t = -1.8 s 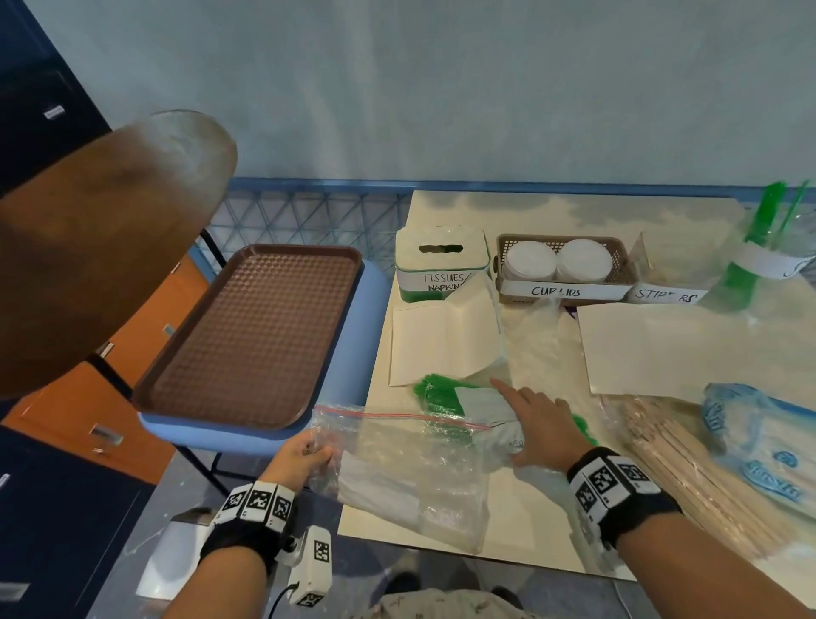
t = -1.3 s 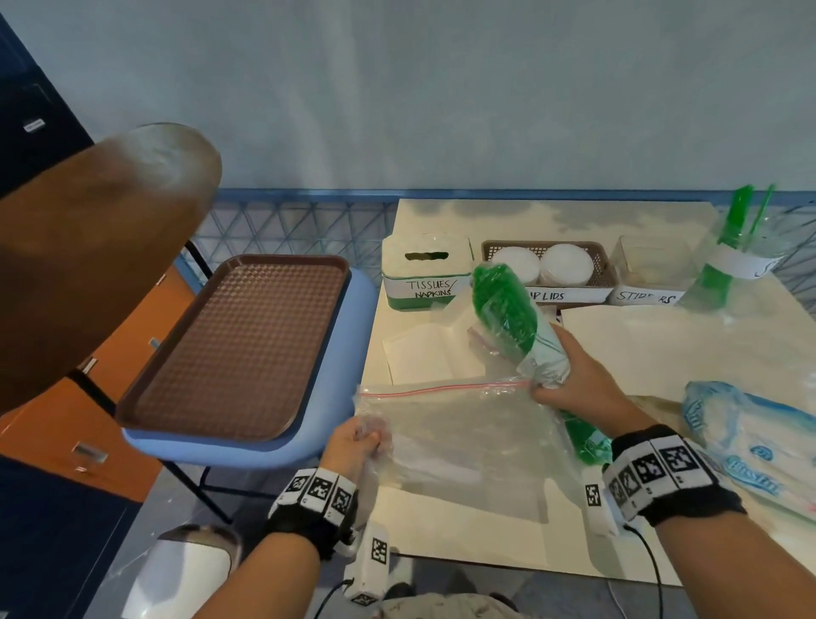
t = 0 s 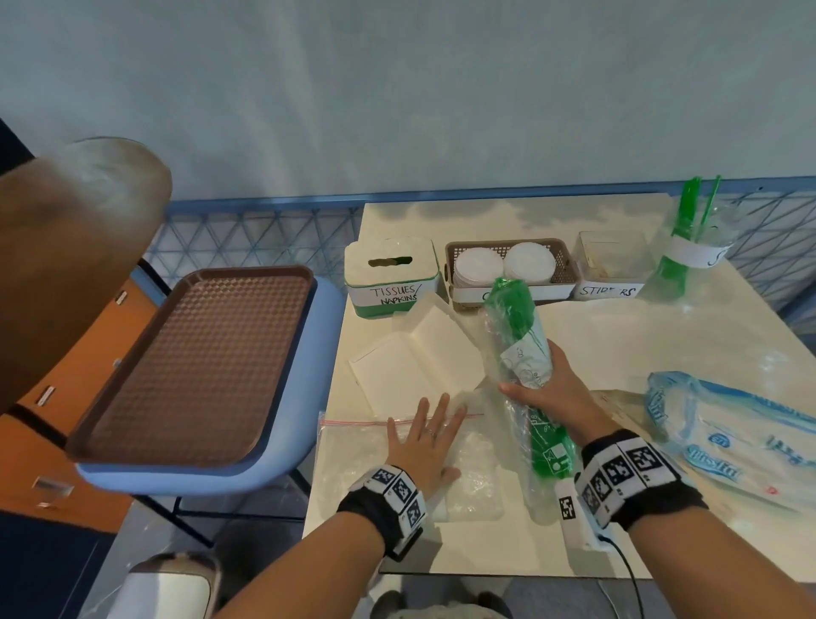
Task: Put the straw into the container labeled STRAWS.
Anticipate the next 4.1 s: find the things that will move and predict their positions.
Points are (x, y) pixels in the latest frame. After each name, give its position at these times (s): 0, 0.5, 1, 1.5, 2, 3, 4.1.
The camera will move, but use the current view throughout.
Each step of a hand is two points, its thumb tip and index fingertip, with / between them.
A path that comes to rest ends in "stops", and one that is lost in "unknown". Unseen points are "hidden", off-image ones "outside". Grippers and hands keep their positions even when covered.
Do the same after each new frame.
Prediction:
clear zip straw bag with white label: (527, 376) (543, 359) (562, 313) (575, 315) (592, 303) (583, 340) (609, 334)
left hand: (458, 465)/(460, 404) (477, 465)/(470, 412) (510, 312)/(491, 297) (569, 302)/(574, 299) (562, 278)/(554, 276) (594, 309)/(589, 311) (571, 270)/(593, 262)
right hand: (495, 388)/(529, 340) (512, 359)/(545, 324) (535, 310)/(575, 275) (589, 308)/(574, 292) (612, 298)/(603, 296) (589, 289)/(593, 291) (625, 268)/(624, 274)

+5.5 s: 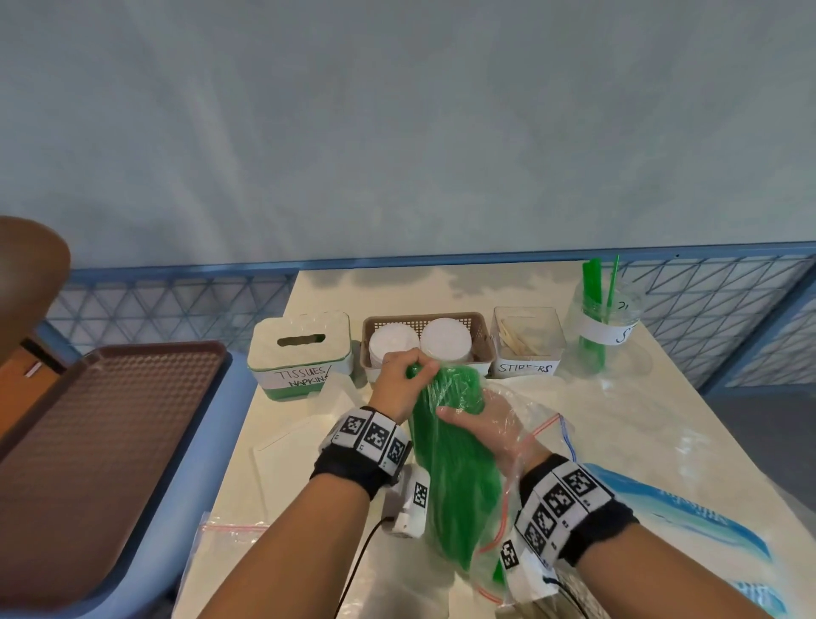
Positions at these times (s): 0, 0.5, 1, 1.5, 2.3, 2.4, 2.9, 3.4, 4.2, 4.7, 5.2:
clear zip straw bag with white label: (469, 472) (470, 475) (480, 463) (468, 458) (469, 455) (465, 455) (487, 466) (473, 420) stops
bunch of green straws: (469, 466) (477, 469) (500, 465) (500, 468) (529, 448) (539, 440) (670, 333) (714, 222) (630, 291) (611, 312) (607, 320)
bunch of green straws: hidden hidden (448, 467) (448, 486) (447, 491) (443, 495) (443, 500) (426, 403) stops
left hand: (439, 364)/(437, 375) (412, 360)/(413, 372) (444, 347)/(448, 354) (440, 354)/(440, 377) (488, 364)/(471, 379) (471, 368)/(452, 382) (474, 332)/(461, 308) (611, 300)/(558, 277) (593, 305)/(583, 290) (591, 296)/(583, 296) (577, 288)/(554, 274)
right hand: (428, 410)/(434, 393) (435, 432)/(442, 402) (459, 426)/(457, 392) (459, 423)/(460, 397) (510, 381)/(517, 377) (526, 371)/(532, 366) (689, 270)/(695, 275) (721, 174)/(760, 170) (617, 257)/(630, 248) (596, 296)/(617, 290) (618, 281)/(645, 261)

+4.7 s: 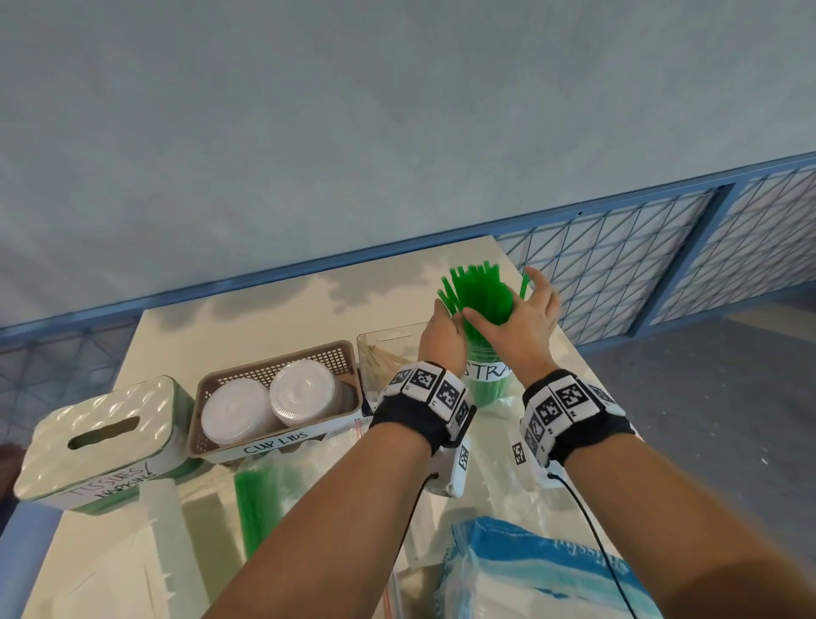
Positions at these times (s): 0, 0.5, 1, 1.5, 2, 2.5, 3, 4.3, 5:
clear zip straw bag with white label: (319, 510) (319, 510) (335, 570) (325, 566) (342, 524) (342, 530) (340, 527) (356, 531) (353, 508)
bunch of green straws: hidden hidden hidden hidden hidden hidden (269, 581) (271, 614) (288, 590)
bunch of green straws: (258, 510) (258, 510) hidden hidden hidden hidden hidden hidden (293, 581)
left hand: (458, 309)/(455, 306) (426, 314)/(405, 293) (365, 510)/(335, 511) (275, 515)/(287, 536) (244, 490)/(256, 508) (241, 494)/(255, 496) (220, 453)/(218, 431) (253, 435)/(248, 468) (219, 423)/(222, 450)
right hand: (464, 309)/(493, 292) (468, 304)/(499, 269) (351, 552)/(341, 550) (297, 560)/(271, 585) (280, 554)/(279, 527) (235, 566)/(268, 523) (232, 558)/(254, 531) (216, 558)/(220, 484) (235, 540)/(238, 497)

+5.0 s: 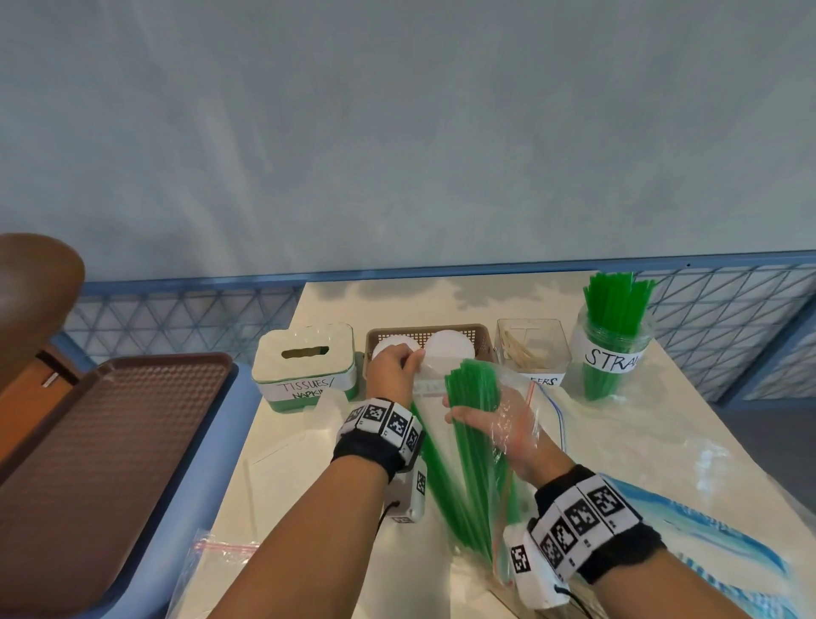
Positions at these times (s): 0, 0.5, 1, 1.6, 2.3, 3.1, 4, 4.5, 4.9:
clear zip straw bag with white label: (472, 459) (458, 449) (453, 439) (461, 473) stops
bunch of green straws: (482, 453) (503, 454) (553, 406) (633, 300) (713, 234) (628, 288) (621, 319) stops
bunch of green straws: (440, 485) (442, 485) (441, 497) (402, 423) (402, 423) (402, 423) (402, 423) (436, 473) (434, 471)
left hand: (419, 347)/(417, 367) (397, 355)/(397, 373) (432, 327)/(416, 321) (620, 375)/(609, 357) (627, 320)/(568, 276) (631, 334)/(588, 284) (547, 300)/(503, 269) (441, 435)/(399, 437) (422, 427)/(404, 453)
right hand: (446, 413)/(450, 386) (469, 398)/(479, 380) (545, 342)/(561, 335) (627, 269)/(621, 242) (664, 239)/(687, 227) (603, 292)/(621, 279) (608, 310)/(607, 303) (494, 456)/(481, 453) (451, 461)/(436, 460)

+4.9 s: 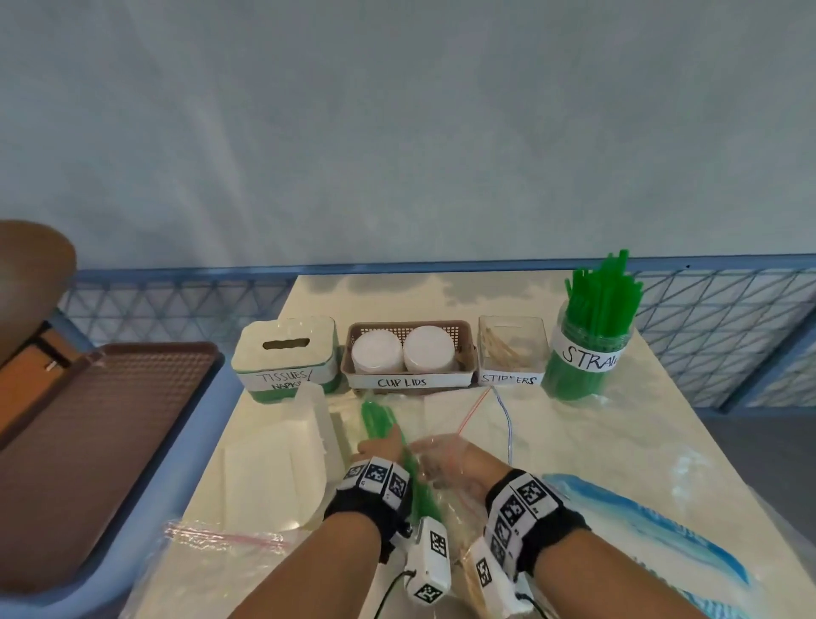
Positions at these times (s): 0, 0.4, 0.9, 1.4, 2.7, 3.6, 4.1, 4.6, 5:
clear zip straw bag with white label: (433, 466) (438, 420) (446, 393) (468, 367) (427, 404) (489, 432) stops
bunch of green straws: (405, 466) (406, 434) (398, 378) (446, 355) (583, 310) (714, 233) (675, 260) (610, 283) (620, 281)
left hand: (395, 422)/(378, 447) (366, 371)/(373, 409) (377, 336)/(394, 344) (402, 348)/(410, 350) (384, 338)/(358, 320) (616, 306)/(562, 265) (609, 337)/(566, 273) (609, 336)/(575, 282) (621, 311)/(592, 273)
right hand: (417, 457)/(405, 455) (418, 412)/(404, 420) (392, 452)/(400, 419) (426, 389)/(433, 399) (533, 362)/(542, 362) (643, 257)/(651, 263) (620, 271)/(623, 279) (586, 294)/(629, 265) (583, 296)/(618, 271)

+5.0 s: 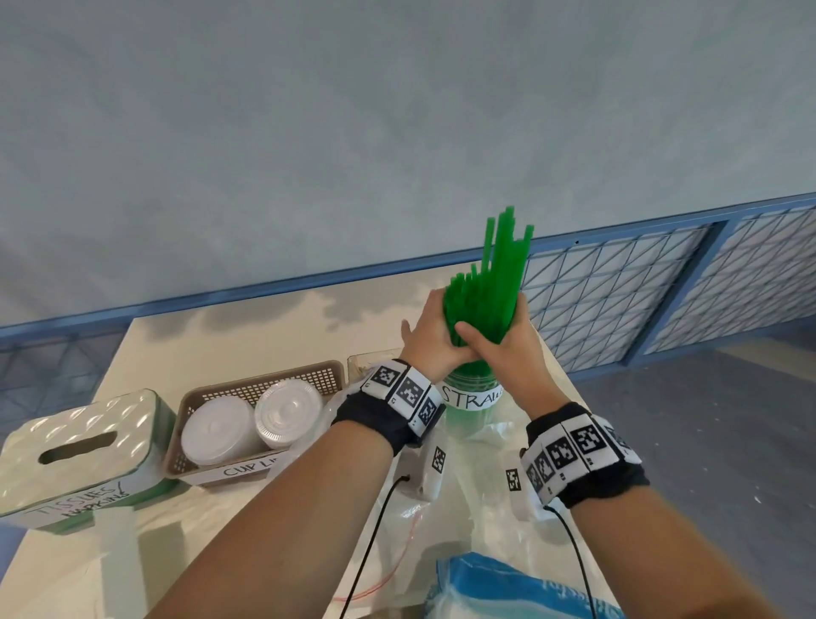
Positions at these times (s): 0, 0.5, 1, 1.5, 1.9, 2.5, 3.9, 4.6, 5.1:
clear zip straw bag with white label: (370, 523) (370, 523) (348, 508) (286, 559) (228, 456) outside outside outside outside
bunch of green straws: (500, 294) (477, 341) (478, 357) stops
left hand: (498, 346)/(465, 292) (482, 369)/(454, 303) (403, 441)/(394, 376) (331, 432)/(333, 434) (51, 378)/(63, 349) outside outside outside outside
right hand: (456, 327)/(494, 286) (451, 344)/(525, 273) (471, 346)/(532, 298) (306, 503)/(319, 456) (322, 401)/(314, 378) (122, 511)/(116, 502) outside outside outside

